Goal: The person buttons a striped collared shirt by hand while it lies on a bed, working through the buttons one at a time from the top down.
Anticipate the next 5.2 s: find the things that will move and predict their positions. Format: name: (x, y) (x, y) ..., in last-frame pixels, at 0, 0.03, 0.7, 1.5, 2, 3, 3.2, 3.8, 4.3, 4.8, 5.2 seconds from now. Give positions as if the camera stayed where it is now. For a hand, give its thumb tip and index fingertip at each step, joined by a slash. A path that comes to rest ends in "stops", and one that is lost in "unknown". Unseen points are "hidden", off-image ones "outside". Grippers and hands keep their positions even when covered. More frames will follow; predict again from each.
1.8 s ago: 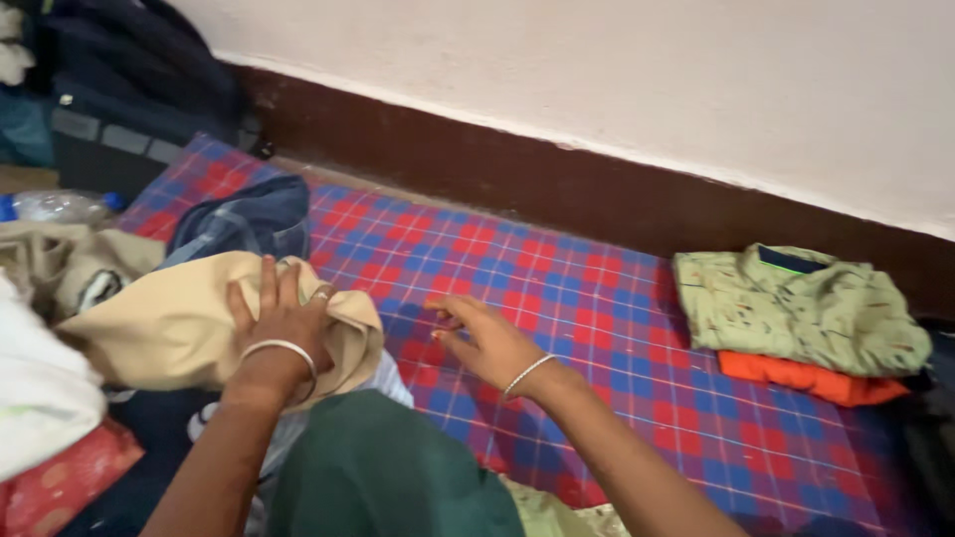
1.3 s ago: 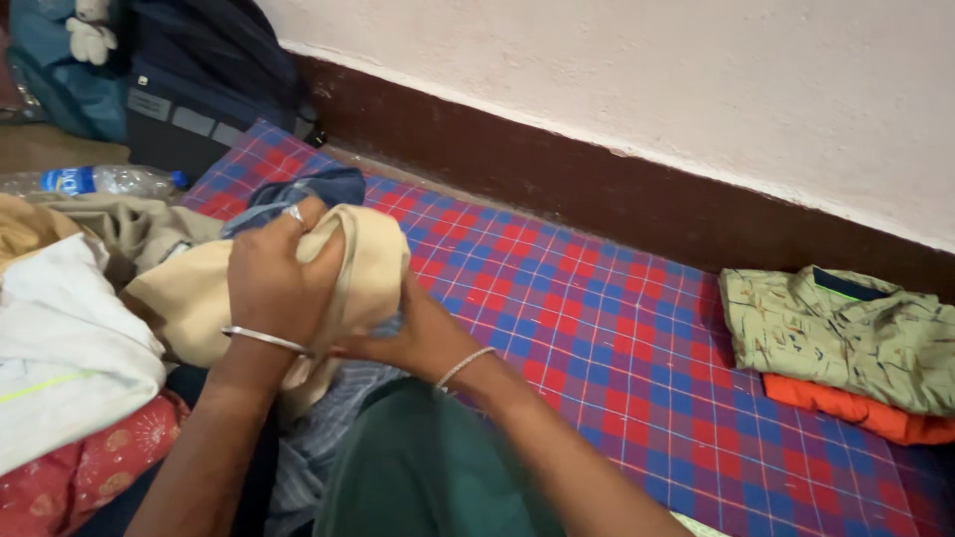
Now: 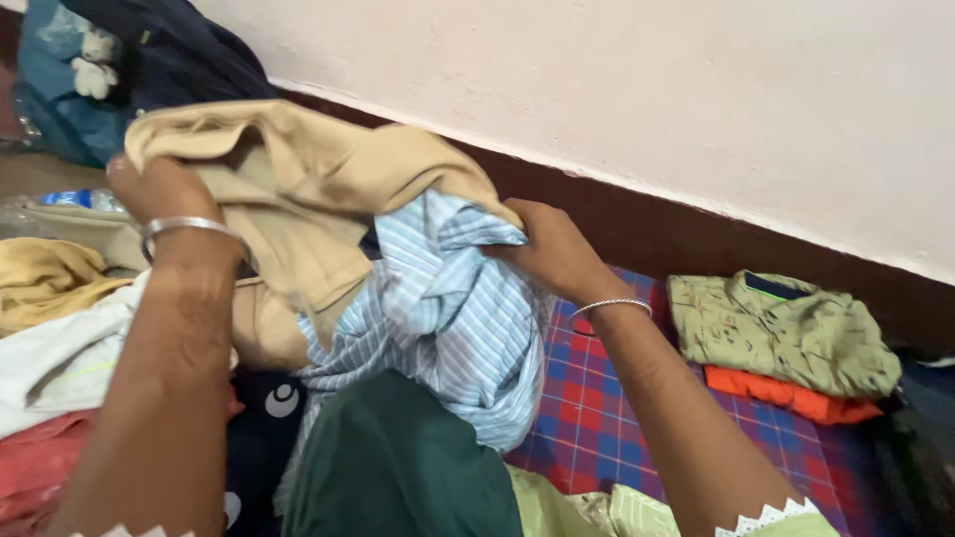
light blue striped collared shirt: (448, 313) (450, 322) (589, 243) (629, 310) (579, 262) (625, 358) (599, 366) (586, 355) (596, 360) (613, 367) (609, 368)
beige jacket: (298, 201) (302, 209) (323, 263) (323, 263) (323, 263) (323, 263) (323, 263) (326, 254) (308, 280) stops
left hand: (150, 161)/(126, 141) (152, 172)/(128, 151) (484, 242)/(480, 218) (551, 316)/(518, 230) (822, 127)/(830, 102) (592, 361)/(567, 320) (539, 408)/(525, 358) (367, 269)/(305, 247) (551, 418)/(526, 345) (551, 379)/(565, 332) (539, 373)/(534, 350)
right hand: (486, 256)/(491, 220) (501, 257)/(501, 225) (807, 135)/(782, 109) (793, 200)/(757, 190) (689, 304)/(700, 249) (606, 397)/(629, 396) (595, 412)/(620, 401) (593, 388)/(614, 377) (644, 418)/(643, 383) (714, 397)/(739, 369) (617, 426)/(628, 390)

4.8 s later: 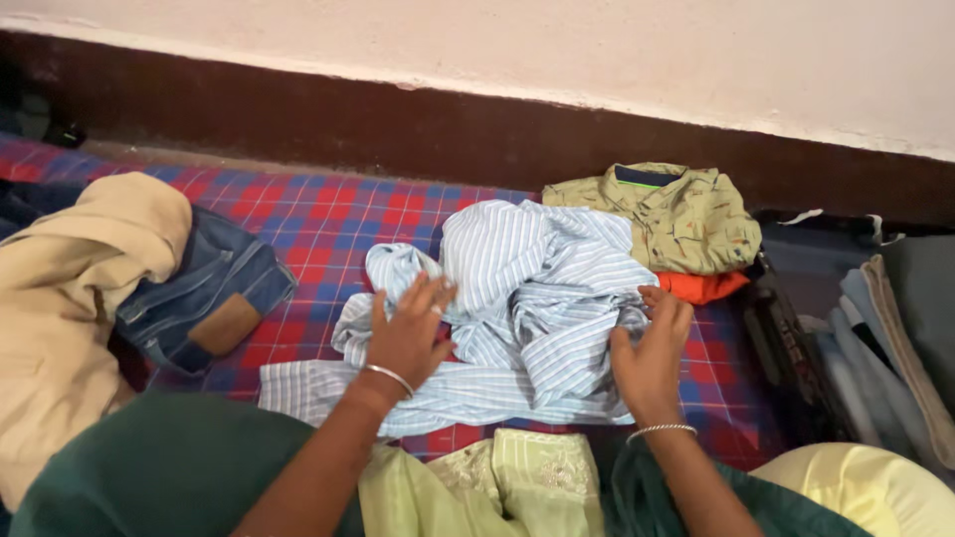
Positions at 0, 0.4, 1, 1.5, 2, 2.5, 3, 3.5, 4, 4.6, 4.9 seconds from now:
light blue striped collared shirt: (507, 321) (505, 323) (492, 318) (503, 322) (494, 329) (500, 336) (506, 355) (573, 319) (798, 102) (569, 388) (503, 402)
left hand: (450, 345)/(453, 290) (443, 338)/(436, 313) (466, 331)/(417, 266) (459, 382)/(457, 315) (500, 374)/(500, 320) (490, 323)/(488, 305) (576, 188)/(548, 177) (449, 166)/(448, 154) outside (529, 190)/(478, 155) (508, 267)/(465, 229)
right hand: (620, 329)/(642, 293) (521, 386)/(527, 343) (640, 308)/(660, 279) (591, 343)/(589, 329) (588, 308)/(565, 299) (571, 311)/(566, 297) (544, 339)/(568, 325) (842, 155)/(827, 198) unknown

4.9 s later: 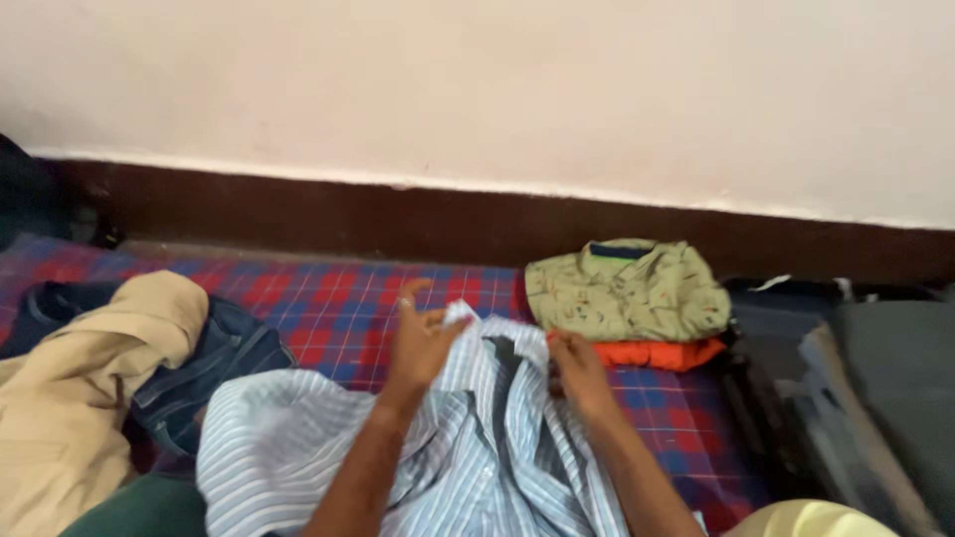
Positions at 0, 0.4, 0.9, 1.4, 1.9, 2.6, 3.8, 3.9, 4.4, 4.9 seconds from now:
light blue striped collared shirt: (470, 440) (460, 436) (454, 442) (456, 446) (460, 439) (459, 464) (460, 451) stops
left hand: (467, 322)/(432, 291) (448, 360)/(432, 374) (452, 369)/(433, 345) (453, 390)/(430, 362) (497, 412)/(488, 363) (490, 394)/(487, 361) (484, 383)/(466, 365) (483, 383)/(464, 366) (489, 404)/(475, 367) (492, 399)/(469, 371)
right hand: (554, 338)/(543, 340) (535, 339)/(536, 338) (543, 366)/(536, 375) (526, 387)/(531, 355) (521, 387)/(545, 369) (522, 349)/(523, 346) (495, 395)/(492, 395) (496, 395)/(493, 393) (506, 407)/(511, 403) (511, 409)/(509, 404)

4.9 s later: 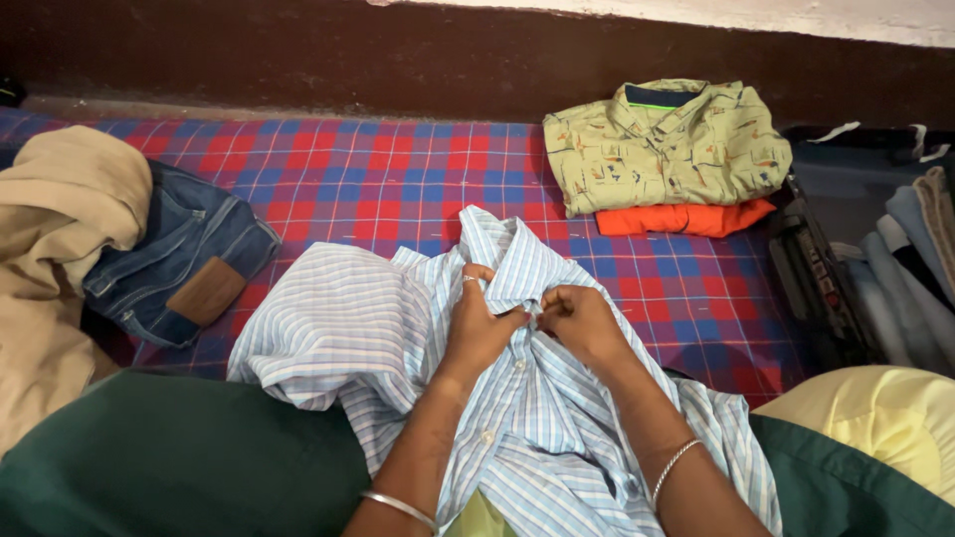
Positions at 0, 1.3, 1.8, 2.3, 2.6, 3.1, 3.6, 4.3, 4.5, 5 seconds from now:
light blue striped collared shirt: (489, 373) (492, 382) (486, 382) (486, 380) (484, 349) (489, 351) (486, 353) stops
left hand: (524, 311)/(493, 279) (513, 299)/(495, 272) (517, 301)/(506, 268) (497, 272)/(488, 254) (479, 212)/(466, 209) (488, 321)/(495, 296) (488, 301)/(479, 292) (489, 310)/(481, 285) (491, 309)/(485, 300) (488, 315)/(485, 288)
right hand: (543, 320)/(541, 314) (529, 320)/(533, 308) (525, 316)/(532, 298) (539, 304)/(533, 292) (520, 325)/(526, 309) (546, 305)/(547, 301) (540, 315)/(545, 314) (537, 379)/(538, 374) (535, 323)/(551, 319) (543, 299)/(544, 291)

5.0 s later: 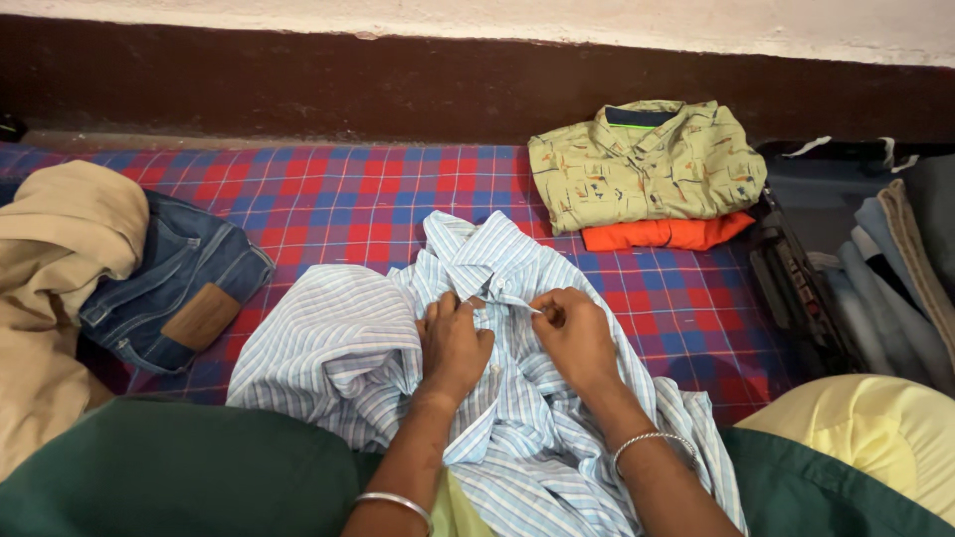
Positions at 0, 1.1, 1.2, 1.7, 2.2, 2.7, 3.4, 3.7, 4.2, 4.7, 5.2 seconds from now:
left hand: (484, 332)/(481, 306) (494, 335)/(482, 323) (493, 334)/(482, 327) (500, 332)/(490, 326) (501, 318)/(496, 314) (501, 320)/(495, 316) (501, 323)/(499, 312) (507, 317)/(499, 314) (492, 319)/(490, 313) (486, 310)/(487, 308) (488, 308)/(485, 304)
right hand: (537, 316)/(539, 309) (524, 320)/(522, 322) (519, 324)/(521, 324) (515, 326)/(525, 317) (513, 316)/(513, 318) (514, 320)/(510, 315) (512, 326)/(511, 317) (502, 324)/(507, 316) (498, 327)/(504, 319) (504, 325)/(499, 311) (505, 316)/(499, 304)

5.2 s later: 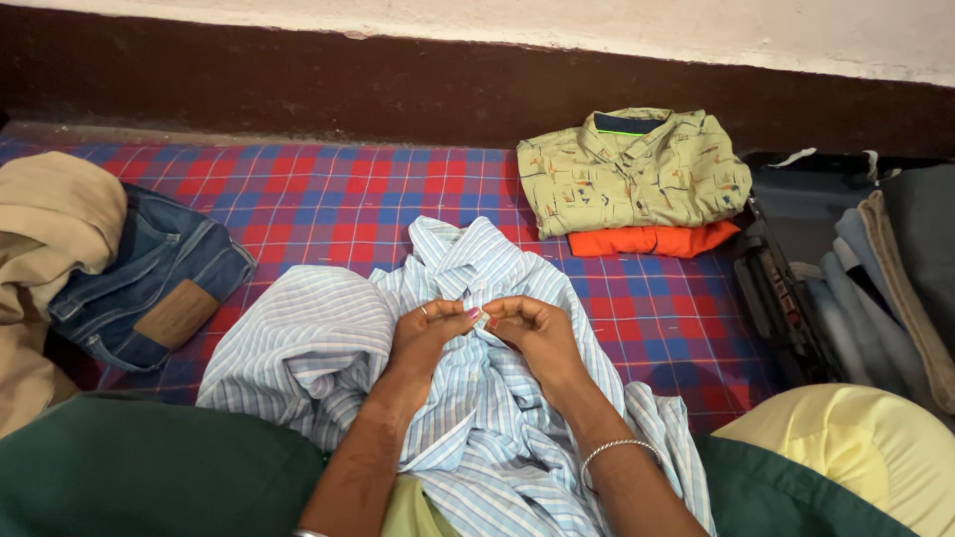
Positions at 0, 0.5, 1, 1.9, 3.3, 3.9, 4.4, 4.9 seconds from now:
light blue striped collared shirt: (460, 382) (465, 381) (440, 351) (443, 337) (443, 351) stops
left hand: (473, 317)/(470, 313) (484, 322)/(477, 318) (462, 288)/(468, 260) (458, 329)/(452, 311) (469, 324)/(471, 315) (471, 324)/(474, 317) stops
right hand: (490, 326)/(485, 313) (505, 321)/(501, 315) (480, 322)/(487, 275) (491, 311)/(503, 290) (486, 321)/(494, 315) (483, 322)/(481, 326) (501, 328)/(485, 321) (481, 333)/(478, 319)

